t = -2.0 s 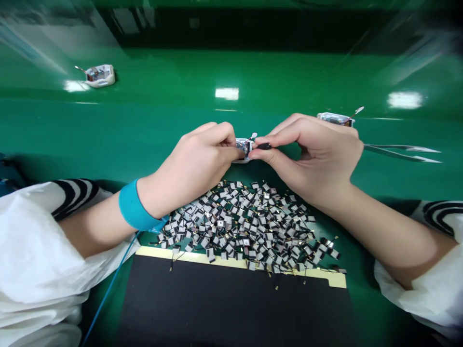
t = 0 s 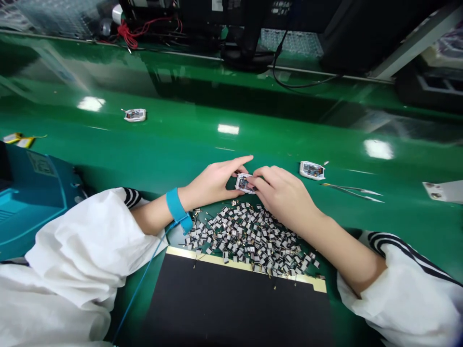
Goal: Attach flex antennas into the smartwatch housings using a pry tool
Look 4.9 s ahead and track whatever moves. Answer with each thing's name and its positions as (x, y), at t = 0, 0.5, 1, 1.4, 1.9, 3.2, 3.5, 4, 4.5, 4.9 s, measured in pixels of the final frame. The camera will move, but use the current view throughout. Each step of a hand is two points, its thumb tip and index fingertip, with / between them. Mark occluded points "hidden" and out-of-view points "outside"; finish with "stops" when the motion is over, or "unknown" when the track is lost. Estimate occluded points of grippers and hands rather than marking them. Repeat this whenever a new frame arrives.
white smartwatch housing: (246, 183) (236, 175) (237, 175) (234, 177) (241, 178) (224, 147) (182, 126) stops
white smartwatch housing: (312, 171) (312, 171) (312, 171) (312, 171) (312, 171) (313, 170) (304, 172) (253, 181) stops
black pry tool: hidden hidden hidden (259, 172) hidden hidden (330, 175) (276, 181) (276, 182) hidden
small flex antenna: hidden hidden hidden hidden hidden hidden hidden hidden (234, 199) (240, 186)
left hand: (243, 192)/(256, 159) (242, 189)/(251, 154) (242, 190)/(251, 156) (242, 189)/(247, 155) (242, 190)/(245, 156) (226, 156)/(220, 131) (214, 157)/(222, 140) (234, 207)/(247, 200) (232, 205)/(249, 190) (240, 187)/(248, 171)
right hand: (253, 184)/(253, 184) (244, 174)/(250, 176) (251, 173)/(246, 174) (245, 171)/(245, 174) (248, 172)/(245, 171) (305, 171)/(307, 148) (305, 182)/(306, 170) (255, 192)/(257, 177) (255, 195)/(257, 177) (252, 197)/(250, 191)

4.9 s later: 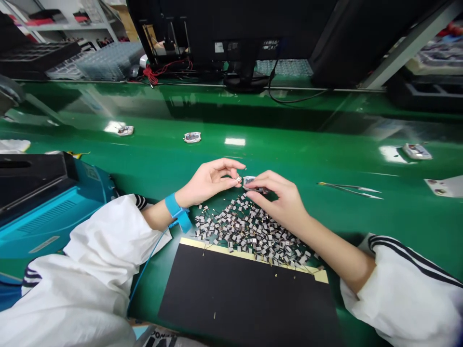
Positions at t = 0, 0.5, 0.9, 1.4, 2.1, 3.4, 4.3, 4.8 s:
small flex antenna: (239, 182) (246, 192) (247, 190) (247, 189) (248, 187) (248, 176) stops
left hand: (239, 182)/(245, 170) (245, 196)/(242, 191) (244, 198)/(245, 184) (243, 191)/(247, 188) (243, 190)/(246, 187) (242, 180)/(247, 178) stops
right hand: (250, 191)/(248, 187) (251, 188)/(250, 184) (252, 188)/(251, 189) (250, 192)/(249, 187) (255, 188)/(254, 185) (246, 185)/(244, 173) stops

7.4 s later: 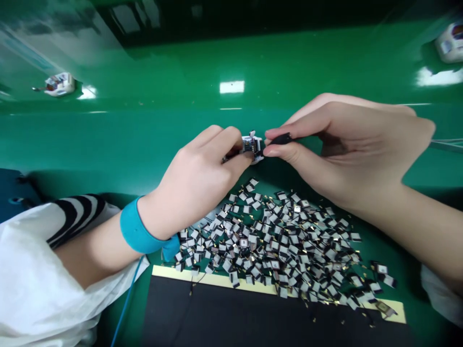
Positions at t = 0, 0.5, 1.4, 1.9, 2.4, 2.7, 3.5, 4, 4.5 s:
black pry tool: (277, 142) (271, 145) (312, 108) (308, 122) (305, 121) (299, 128) (293, 134) stops
left hand: (246, 159)/(242, 166) (246, 155)/(240, 167) (246, 155)/(243, 160) (248, 157)/(253, 152) (247, 160)/(254, 152) (251, 166)/(261, 160) stops
right hand: (268, 147)/(274, 150) (264, 147)/(278, 157) (293, 115)/(329, 121) (302, 118)/(337, 130) (298, 119)/(321, 125) (285, 136)/(305, 136) (279, 140)/(297, 140) (279, 141)/(294, 139) (279, 140)/(290, 135)

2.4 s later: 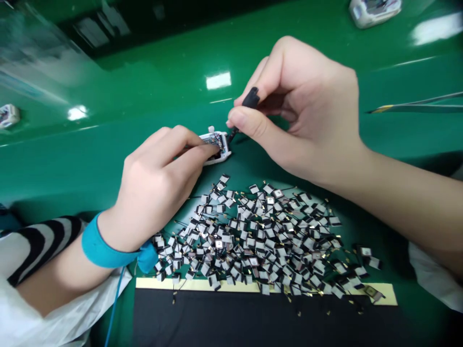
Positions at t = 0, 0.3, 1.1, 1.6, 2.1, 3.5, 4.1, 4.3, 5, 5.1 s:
black pry tool: (244, 113) (245, 121) (243, 127) (243, 127) (244, 126) (242, 129) (242, 128) (247, 119) (231, 141) (231, 144)
left hand: (210, 160)/(218, 151) (215, 166)/(225, 158) (213, 166)/(223, 157) (215, 166)/(224, 157) (215, 167)/(223, 158) (215, 165)/(224, 157) (215, 166)/(222, 159) (214, 165)/(221, 159) (213, 161)/(217, 165) (211, 161)/(216, 166)
right hand: (235, 112)/(261, 115) (232, 132)/(253, 128) (232, 135)/(250, 133) (231, 137)/(247, 132) (231, 136)/(243, 129) (231, 138)/(247, 133) (231, 138)/(247, 130) (234, 134)/(260, 128) (218, 156)/(247, 152) (217, 157)/(247, 156)

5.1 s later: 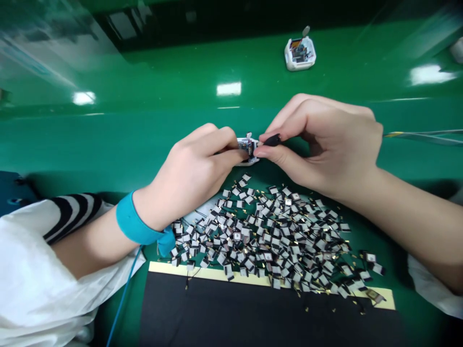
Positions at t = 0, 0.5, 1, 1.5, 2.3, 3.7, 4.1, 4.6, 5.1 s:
white smartwatch housing: (247, 150) (238, 159) (241, 144) hidden hidden hidden hidden (195, 137) (179, 139)
black pry tool: (270, 143) (272, 139) (312, 109) (275, 122) hidden hidden hidden hidden hidden
left hand: (243, 156)/(241, 163) (243, 156)/(243, 165) (239, 163)/(245, 156) (220, 155)/(229, 83) (231, 160)/(223, 81) (230, 157)/(216, 98) (229, 157)/(213, 106) (230, 162)/(216, 110) (227, 162)/(219, 111)
right hand: (255, 153)/(282, 155) (252, 152)/(283, 155) (297, 109)/(321, 115) (249, 131)/(244, 120) (217, 129)/(225, 134) (217, 124)/(228, 131) (229, 136)/(219, 136) (225, 132)/(222, 133) (207, 133)/(217, 139)

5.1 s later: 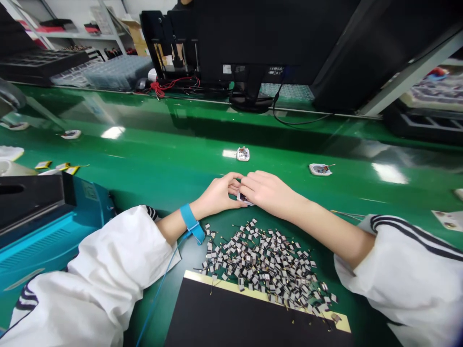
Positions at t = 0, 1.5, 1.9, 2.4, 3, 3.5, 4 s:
white smartwatch housing: (244, 197) (191, 152) stops
white smartwatch housing: (243, 153) (245, 199) (248, 202) (244, 200) (244, 200) (253, 200) (254, 201)
black pry tool: hidden (262, 192) (266, 193) hidden hidden hidden (272, 200)
small flex antenna: hidden (218, 228) (216, 220) (231, 220) (237, 201) hidden hidden
left hand: (246, 208)/(245, 181) (215, 226)/(220, 227) (214, 220)/(217, 219) (228, 223)/(235, 219) (235, 204)/(239, 202) (248, 206)/(251, 205) (251, 205)/(253, 204)
right hand: (240, 191)/(242, 194) (250, 193)/(244, 190) (252, 196)/(254, 192) (238, 220)/(237, 217) (261, 209)/(253, 195) (257, 209)/(254, 191) (253, 210)/(251, 190)

